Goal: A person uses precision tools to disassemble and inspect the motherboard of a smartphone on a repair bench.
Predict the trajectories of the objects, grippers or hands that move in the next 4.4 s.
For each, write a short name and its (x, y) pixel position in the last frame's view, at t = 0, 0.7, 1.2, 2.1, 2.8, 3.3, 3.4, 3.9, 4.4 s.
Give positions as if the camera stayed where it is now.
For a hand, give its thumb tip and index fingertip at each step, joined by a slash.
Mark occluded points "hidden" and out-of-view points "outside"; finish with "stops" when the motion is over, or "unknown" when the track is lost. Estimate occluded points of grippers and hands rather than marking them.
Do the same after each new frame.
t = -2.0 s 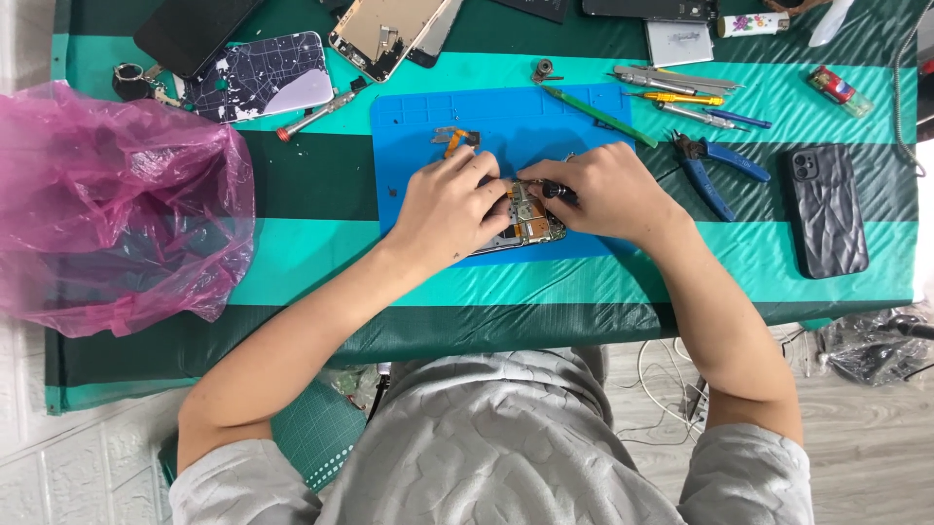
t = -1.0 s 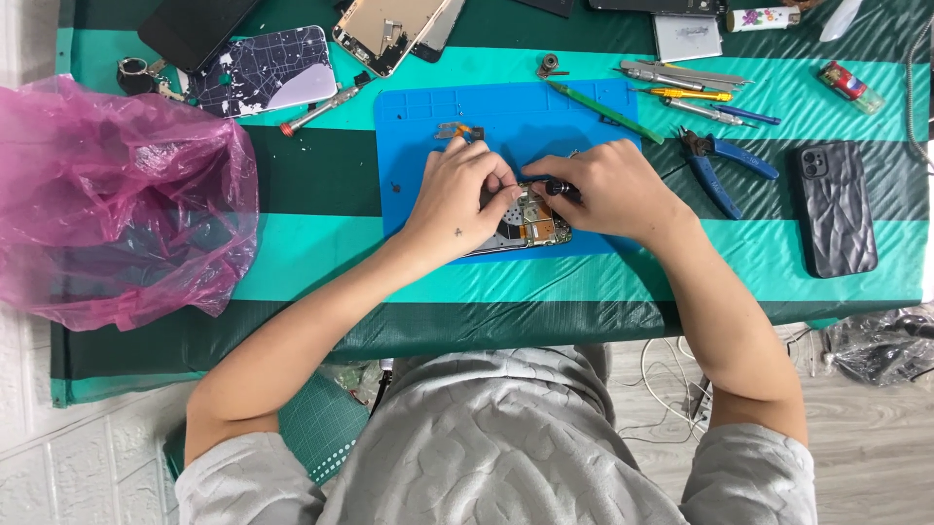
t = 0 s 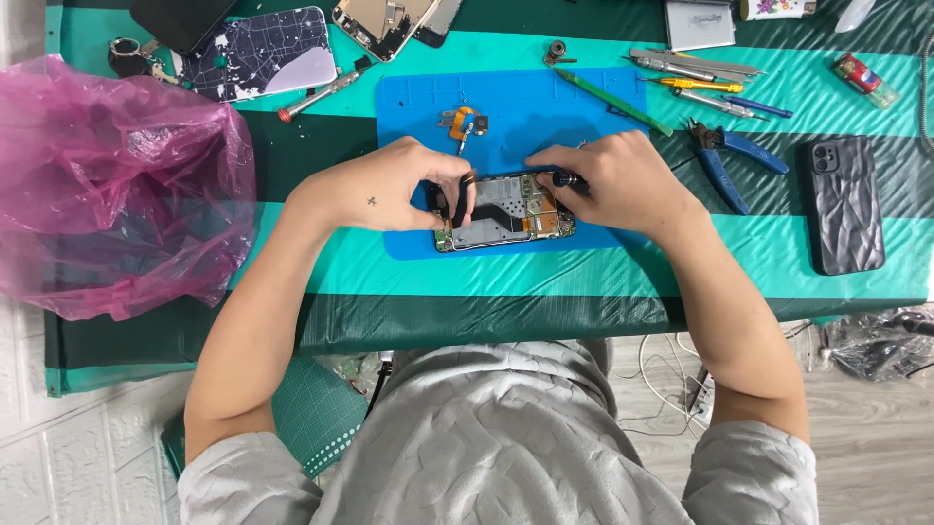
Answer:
black precision screwdriver: (568, 179) (567, 179) (568, 192) (567, 188) (566, 188) (567, 175) (582, 163) (580, 180) (559, 197)
black ribbon cable with orange ends: (461, 200) (433, 193) (426, 186) (441, 111) (429, 96) (443, 118) (447, 124) stops
left hand: (446, 231)/(472, 218) (449, 237)/(465, 221) (453, 230)/(476, 209) (458, 158)/(464, 101) (429, 136)/(424, 96) (427, 142)/(428, 101) (429, 146)/(434, 107) (443, 136)/(446, 116) (522, 230)/(513, 225)
right hand: (548, 180)/(532, 166) (545, 178)/(532, 165) (531, 216)/(522, 174) (532, 222)/(521, 175) (531, 221)/(519, 174) (540, 192)/(522, 173) (557, 167)/(531, 163) (578, 167)/(552, 172) (544, 203)/(545, 204)

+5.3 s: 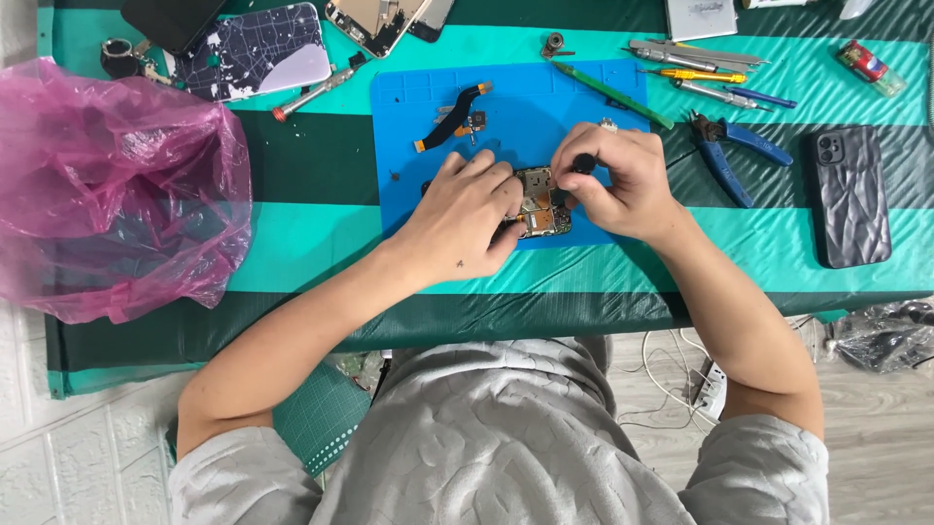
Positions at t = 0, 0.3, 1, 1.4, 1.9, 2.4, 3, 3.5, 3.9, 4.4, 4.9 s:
black precision screwdriver: (575, 174) (581, 168) (554, 183) (562, 194) (561, 196) (563, 193) (562, 193) (590, 156) (591, 156) hidden hidden
phone frame with motherboard: (524, 204) (522, 205) (519, 207) (518, 207) (520, 207) (495, 209) (494, 208) (499, 207) (499, 209) (526, 188) (566, 134)
phone display panel with attached cable: hidden hidden hidden hidden hidden hidden hidden hidden hidden (510, 235) (497, 208)
left hand: (519, 227)/(506, 216) (518, 216)/(497, 221) (516, 217)/(502, 220) (515, 218)/(500, 224) (516, 216)/(499, 226) (476, 170)/(486, 210) (461, 210)/(488, 203) (493, 253)/(498, 188) (486, 250)/(512, 164) (512, 250)/(513, 114) (462, 262)/(482, 150)
right hand: (559, 176)/(561, 179) (560, 166)/(562, 175) (529, 190)/(550, 193) (535, 222)/(540, 195) (535, 225)/(543, 197) (531, 225)/(540, 199) (534, 222)/(539, 194) (546, 174)/(562, 153) (543, 176)/(551, 160) (561, 225)/(546, 141) (598, 199)/(609, 95)

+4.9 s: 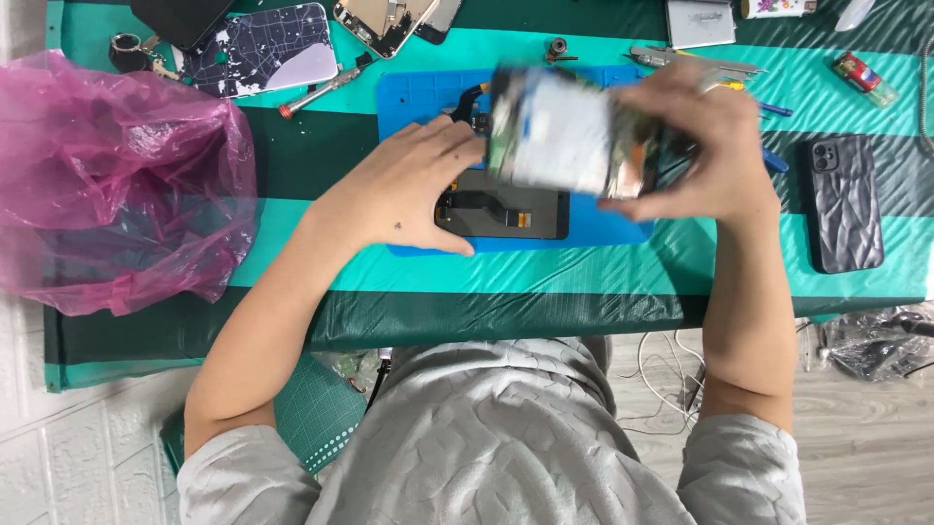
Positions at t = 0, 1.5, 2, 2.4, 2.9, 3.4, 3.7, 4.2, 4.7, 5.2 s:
black precision screwdriver: hidden (696, 114) (674, 114) (657, 114) (634, 114) (595, 158) (577, 167) (574, 173) (566, 190) (557, 192)
phone frame with motherboard: (574, 136) (608, 57) (526, 189) (508, 192) (521, 194) (510, 186) (500, 182) stops
phone display panel with attached cable: (502, 207) (365, 21) (382, 11) (369, 28) stops
left hand: (466, 260)/(489, 150) (343, 39)/outside (390, 66)/(384, 21) (438, 78)/(437, 47) (530, 227)/(547, 158) (510, 217)/(525, 155) (498, 216)/(519, 148) stops
right hand: (603, 200)/(616, 99) (601, 140)/(665, 31) (556, 237)/(550, 151) (536, 243)/(533, 150) (631, 120)/(604, 117) (587, 160)/(581, 149) (564, 165)/(574, 155) (562, 162)/(561, 161) (568, 171)/(549, 152) (555, 177)/(540, 158)

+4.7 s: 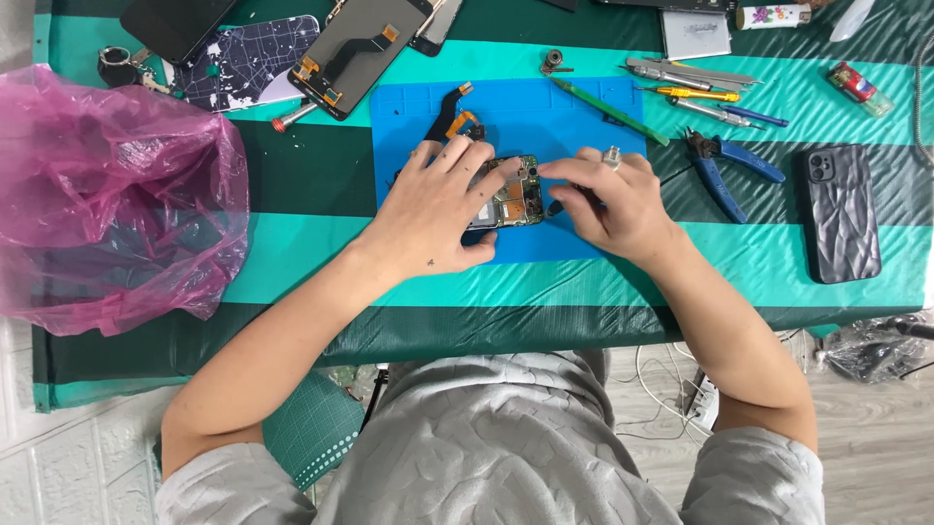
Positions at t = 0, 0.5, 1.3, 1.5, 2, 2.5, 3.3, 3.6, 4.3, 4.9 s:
right hand: (561, 187)/(542, 168) (548, 193)/(533, 174) (550, 185)/(517, 184) (521, 203)/(512, 198) (519, 215)/(520, 189) (529, 226)/(521, 178) (546, 214)/(520, 176) (541, 205)/(527, 188) (545, 223)/(522, 193) (553, 209)/(534, 184)

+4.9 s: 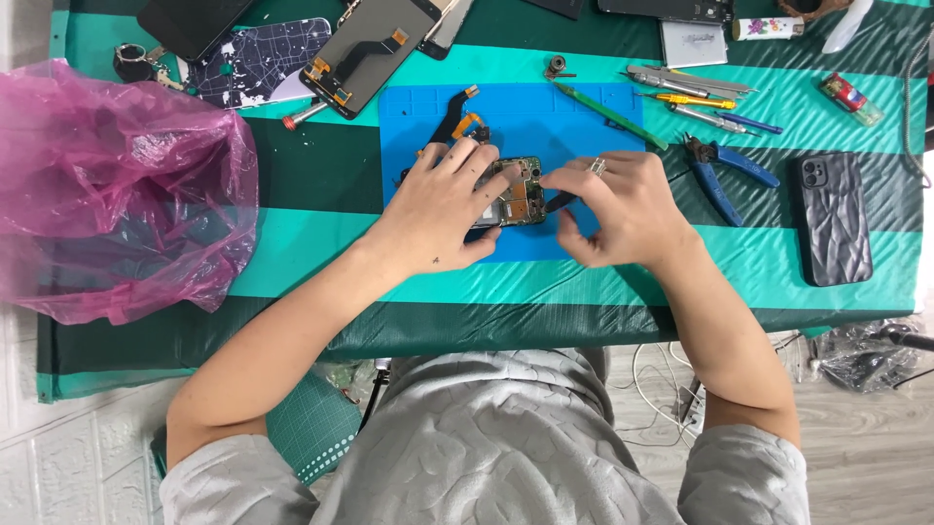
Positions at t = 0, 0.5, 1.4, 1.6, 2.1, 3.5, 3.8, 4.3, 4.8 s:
black precision screwdriver: (560, 200) (576, 188) (598, 169) (602, 163) (600, 162) (574, 173) (574, 174) (568, 181) (569, 180)
left hand: (493, 229)/(512, 176) (494, 229)/(508, 180) (514, 194)/(502, 200) (474, 135)/(456, 131) (484, 104)/(485, 100) (525, 226)/(517, 189) (513, 233)/(520, 184) stops
right hand: (558, 207)/(540, 182) (557, 184)/(550, 163) (575, 162)/(600, 138) (587, 157)/(612, 132) (578, 158)/(602, 131) (550, 169)/(553, 143) (550, 172)/(552, 143) (547, 180)/(543, 155) (553, 180)/(543, 152)

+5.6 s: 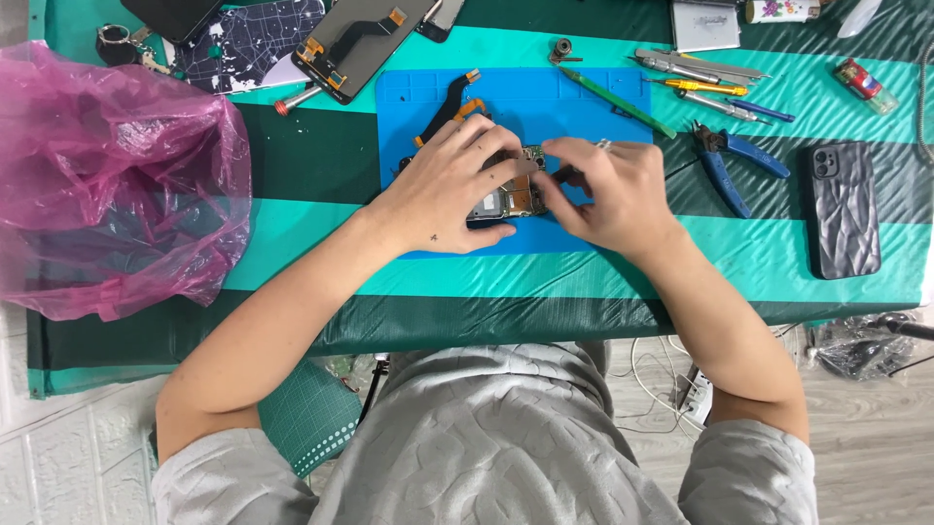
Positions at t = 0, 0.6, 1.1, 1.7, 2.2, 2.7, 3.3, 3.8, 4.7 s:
right hand: (538, 170)/(542, 141) (552, 158)/(551, 131) (539, 162)/(542, 144) (535, 182)/(551, 149) (543, 174)/(545, 154) (539, 164)/(550, 146) (540, 177)/(549, 156) (545, 189)/(549, 159) (544, 178)/(543, 162)

